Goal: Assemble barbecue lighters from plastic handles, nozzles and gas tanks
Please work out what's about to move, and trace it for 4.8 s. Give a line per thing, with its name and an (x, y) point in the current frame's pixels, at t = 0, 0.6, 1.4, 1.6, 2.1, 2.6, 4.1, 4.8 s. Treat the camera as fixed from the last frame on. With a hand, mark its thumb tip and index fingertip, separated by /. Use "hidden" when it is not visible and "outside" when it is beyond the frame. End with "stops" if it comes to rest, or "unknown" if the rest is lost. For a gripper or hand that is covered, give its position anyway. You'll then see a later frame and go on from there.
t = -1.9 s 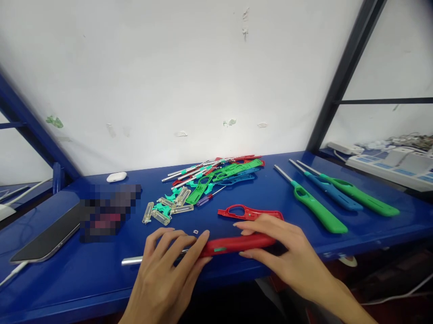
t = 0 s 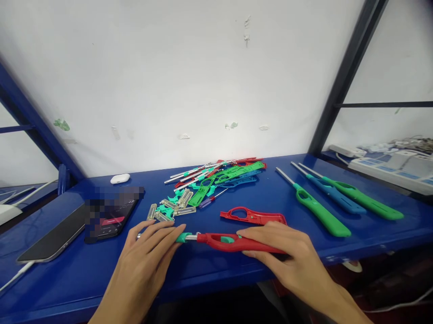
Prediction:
red assembled barbecue lighter: (222, 242) (222, 255) (225, 265) (224, 267) (222, 262) (221, 256) (244, 228) (242, 224)
left hand: (177, 240)/(186, 229) (187, 249)/(201, 246) (197, 275)/(210, 264) (199, 275)/(212, 269) (199, 266)/(212, 255) (196, 257)/(210, 244) (185, 244)/(200, 222) (185, 247)/(203, 236)
right hand: (248, 249)/(239, 235) (247, 263)/(241, 252) (251, 273)/(251, 274) (249, 277)/(252, 279) (244, 274)/(235, 257) (244, 261)/(232, 250) (258, 255)/(243, 219) (255, 250)/(245, 213)

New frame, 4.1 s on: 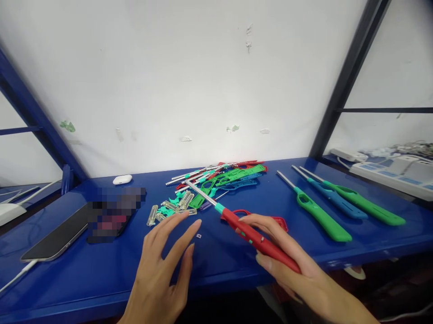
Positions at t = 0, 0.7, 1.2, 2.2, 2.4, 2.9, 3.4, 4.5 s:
red assembled barbecue lighter: (245, 231) (242, 227) (244, 224) (242, 225) (247, 221) (247, 217) stops
left hand: (185, 245)/(201, 223) (185, 248)/(204, 238) (186, 248)/(205, 239) (187, 249)/(204, 241) (188, 248)/(205, 240) (187, 250)/(204, 241) (189, 249)/(206, 241) (189, 251)/(207, 244)
right hand: (258, 258)/(244, 222) (255, 253)/(245, 216) (260, 248)/(247, 222) (257, 245)/(247, 222) (258, 240)/(249, 223) (254, 237)/(262, 247) (252, 238)/(255, 241) (252, 236)/(250, 232)

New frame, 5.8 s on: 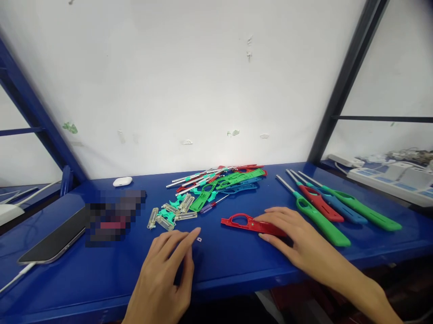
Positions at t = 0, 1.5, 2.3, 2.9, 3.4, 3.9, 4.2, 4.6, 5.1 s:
red handle half shell: (257, 226) (252, 230) (252, 230) (252, 230) (252, 230) (252, 230) (251, 229) (249, 228) (245, 227)
metal nozzle with teal collar and wires: hidden (217, 169) (218, 153) (219, 143) (221, 203) (199, 238) (183, 239) (167, 229) (185, 240)
left hand: (187, 250)/(202, 232) (194, 254)/(202, 236) (193, 255)/(202, 238) (194, 256)/(203, 239) (192, 255)/(201, 237) (191, 251)/(197, 223) (183, 246)/(194, 229) (174, 236)/(176, 224) (186, 243)/(192, 230)
right hand: (263, 237)/(253, 222) (189, 214)/(186, 209) unknown

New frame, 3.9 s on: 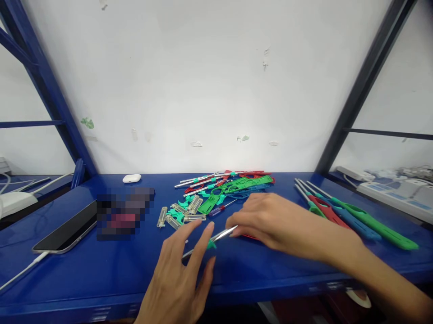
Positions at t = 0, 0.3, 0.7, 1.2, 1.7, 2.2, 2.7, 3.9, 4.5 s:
red handle half shell: (252, 237) (257, 235) (262, 234) (256, 233) (257, 232) (257, 231) (257, 235) stops
metal nozzle with teal collar and wires: (216, 238) (203, 238) (184, 228) (200, 241) (199, 242) (200, 240) (201, 239) (199, 243) (198, 243)
red handle half shell: hidden hidden hidden hidden hidden hidden hidden (259, 178) (283, 152)
left hand: (203, 252)/(211, 224) (196, 246)/(207, 230) (187, 235)/(188, 223) (197, 244)/(202, 231) (196, 247)/(200, 236) (197, 243)/(199, 234) (199, 244)/(200, 235) (196, 246)/(200, 236) (196, 245)/(202, 233)
right hand: (234, 230)/(236, 235) (219, 237)/(208, 226) (260, 242)/(252, 223) (257, 239)/(248, 234) (256, 238)/(246, 230) (258, 238)/(249, 215) (267, 206)/(258, 201) (268, 181)/(267, 176) (312, 150)/(295, 150)

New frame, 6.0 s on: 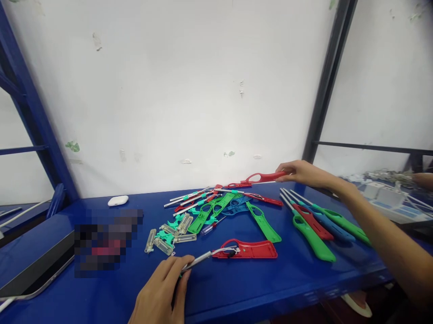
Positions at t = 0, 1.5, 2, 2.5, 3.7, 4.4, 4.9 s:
metal nozzle with teal collar and wires: (189, 265) (189, 266) (189, 266) (189, 267) (190, 263) (188, 264) (185, 281)
red handle half shell: (267, 177) hidden (255, 217) (257, 223) stops
red handle half shell: hidden (217, 190) (217, 190) (217, 190) (267, 251) (247, 269) (248, 269)
left hand: (188, 270)/(194, 257) (188, 269)/(194, 256) (188, 272)/(193, 255) (187, 271)/(195, 257) (187, 268)/(194, 255) (188, 269)/(192, 257) (192, 282)/(190, 272)

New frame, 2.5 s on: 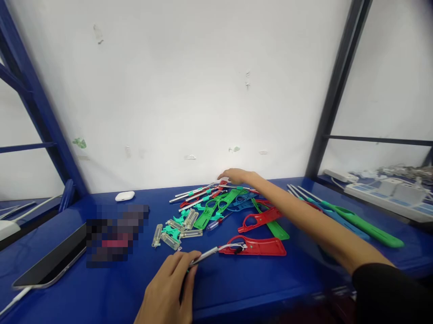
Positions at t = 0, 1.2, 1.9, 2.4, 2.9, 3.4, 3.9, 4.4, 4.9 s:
metal nozzle with teal collar and wires: (196, 261) (196, 257) (194, 259) (192, 275) (191, 275) (192, 277) (191, 281) stops
red handle half shell: (222, 185) (278, 249) (254, 265) (255, 265) (254, 266) (253, 270) (253, 271) (251, 276) (251, 276)
left hand: (194, 266)/(201, 251) (194, 263)/(200, 250) (194, 264)/(198, 252) (199, 277)/(196, 267) (201, 275)/(209, 269) (201, 277)/(213, 271) (195, 279)/(214, 271) stops
right hand: (223, 185)/(220, 180) (308, 242)/(312, 246) (279, 272)/(285, 277) (277, 271)/(286, 276) (277, 273)/(284, 278) (277, 274)/(284, 281) (276, 274)/(285, 281) (274, 268)/(274, 267) (244, 260)/(247, 272)

